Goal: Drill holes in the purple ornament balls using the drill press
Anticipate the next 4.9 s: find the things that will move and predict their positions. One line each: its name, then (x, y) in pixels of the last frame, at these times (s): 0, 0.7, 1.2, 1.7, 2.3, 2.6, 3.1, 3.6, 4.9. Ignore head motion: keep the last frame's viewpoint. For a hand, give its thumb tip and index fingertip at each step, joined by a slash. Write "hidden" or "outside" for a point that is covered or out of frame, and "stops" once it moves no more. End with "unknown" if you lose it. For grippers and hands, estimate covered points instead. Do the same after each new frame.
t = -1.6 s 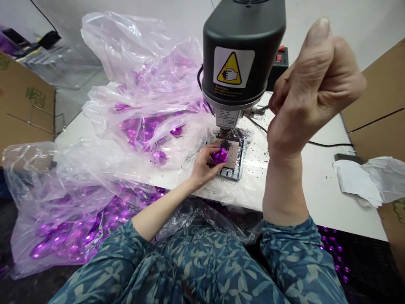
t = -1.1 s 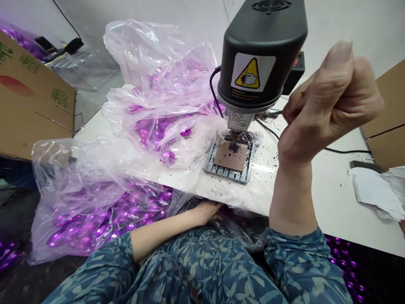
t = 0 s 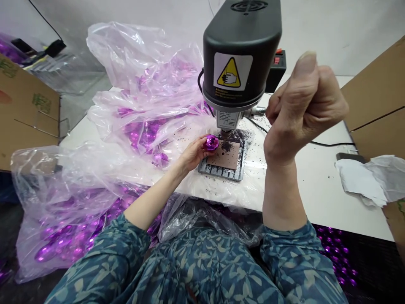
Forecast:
drill press feed lever: (265, 111) (254, 116) (258, 128) (260, 109) (264, 110) (266, 112) (265, 113) (263, 116) (262, 115)
purple ornament ball: (211, 144) (259, 219) hidden hidden hidden hidden hidden hidden hidden
purple ornament ball: hidden (203, 134) (203, 134) (203, 136) (204, 139) (221, 145) (226, 149) (225, 150) (222, 181)
left hand: (208, 137)/(211, 137) (234, 213)/(235, 207) unknown
right hand: (307, 57)/(282, 113) (251, 78)/(245, 97) (268, 78)/(243, 86) (305, 61)/(277, 122) (297, 73)/(281, 122) (294, 78)/(284, 122) (291, 83)/(277, 119) (283, 104)/(276, 141) (287, 43)/(288, 108)

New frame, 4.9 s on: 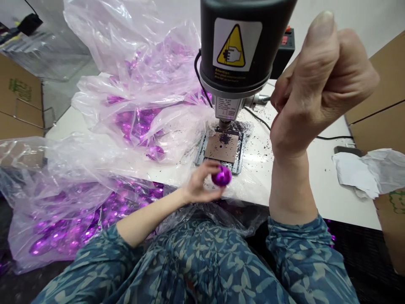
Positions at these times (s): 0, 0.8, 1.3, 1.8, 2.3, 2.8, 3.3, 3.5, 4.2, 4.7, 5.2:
drill press feed lever: (268, 100) (261, 96) (264, 93) (265, 94) (265, 96) (268, 97) (270, 99) (272, 99) (271, 100) (270, 104) (267, 109)
purple ornament ball: hidden hidden hidden hidden (200, 133) (205, 144) (214, 141) (215, 140) (222, 143) stops
left hand: (222, 188)/(222, 173) (181, 127)/(184, 122) unknown

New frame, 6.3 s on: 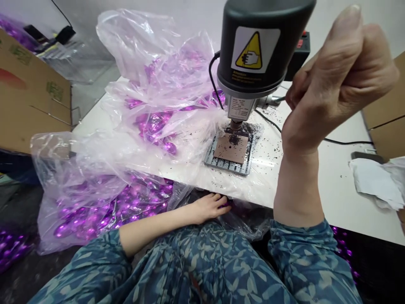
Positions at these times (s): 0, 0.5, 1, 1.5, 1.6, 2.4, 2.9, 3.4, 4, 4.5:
drill press feed lever: (282, 100) (280, 95) (283, 94) (284, 96) (283, 96) (286, 99) (286, 99) (288, 98) (281, 106) (279, 110)
purple ornament ball: hidden hidden (202, 121) (216, 137) (218, 138) (226, 138) (230, 141) (232, 143) stops
left hand: (217, 217)/(230, 211) (199, 128)/(197, 128) (207, 121)/(202, 123) (215, 129)/(213, 130) (217, 128)/(218, 130) (229, 141)/(217, 134) (233, 148)/(225, 136) (233, 151)/(230, 137) stops

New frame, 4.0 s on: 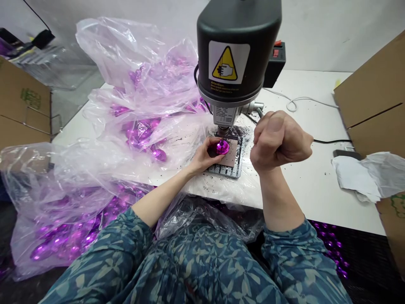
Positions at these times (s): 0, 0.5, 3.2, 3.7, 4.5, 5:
drill press feed lever: (260, 113) (259, 117) (260, 102) (258, 105) (262, 107) (262, 108)
purple ornament ball: hidden hidden hidden (202, 152) (213, 142) (221, 146)
right hand: (273, 118)/(267, 149) (261, 133)/(265, 156) (311, 32)/(282, 107) (310, 38)/(278, 112) (303, 53)/(285, 112) (297, 62)/(285, 111)

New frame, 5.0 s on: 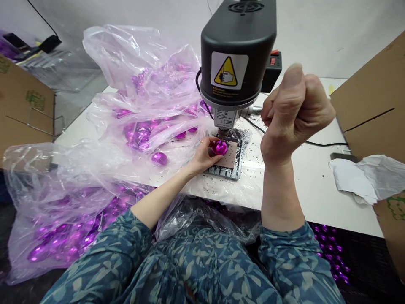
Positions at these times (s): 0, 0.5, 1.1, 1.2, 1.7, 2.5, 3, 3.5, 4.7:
purple ornament ball: (192, 129) (192, 129) (192, 129) (192, 129) (192, 129) (192, 129) (192, 126) (200, 147) (222, 149)
left hand: (224, 156)/(219, 141) (227, 156)/(217, 144) (228, 156)/(218, 144) (227, 156)/(218, 144) (227, 155)/(218, 144) (204, 213)/(214, 206) (193, 132)/(195, 128) (202, 152)/(199, 139) (226, 156)/(222, 142)
right hand: (289, 71)/(281, 114) (289, 74)/(280, 117) (270, 116)/(263, 146) (268, 120)/(264, 150) (284, 81)/(269, 128) (294, 38)/(287, 97) (294, 37)/(285, 99) (301, 42)/(287, 102) (287, 79)/(273, 123)

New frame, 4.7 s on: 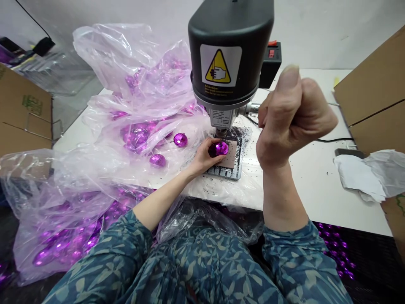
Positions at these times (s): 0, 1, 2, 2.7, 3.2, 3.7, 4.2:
drill press feed lever: (257, 109) (254, 121) (255, 108) (258, 109) (259, 109) (258, 113) (256, 117)
purple ornament ball: (180, 140) (180, 140) (180, 140) (213, 150) (219, 148) stops
left hand: (226, 155)/(221, 141) (227, 155)/(220, 142) (185, 143)/(184, 136) (215, 155)/(214, 143) (223, 155)/(218, 142) stops
right hand: (287, 72)/(273, 123) (255, 140)/(261, 162) (292, 52)/(279, 112) (292, 66)/(277, 119) (289, 70)/(275, 118) (277, 102)/(264, 141) (261, 132)/(264, 155)

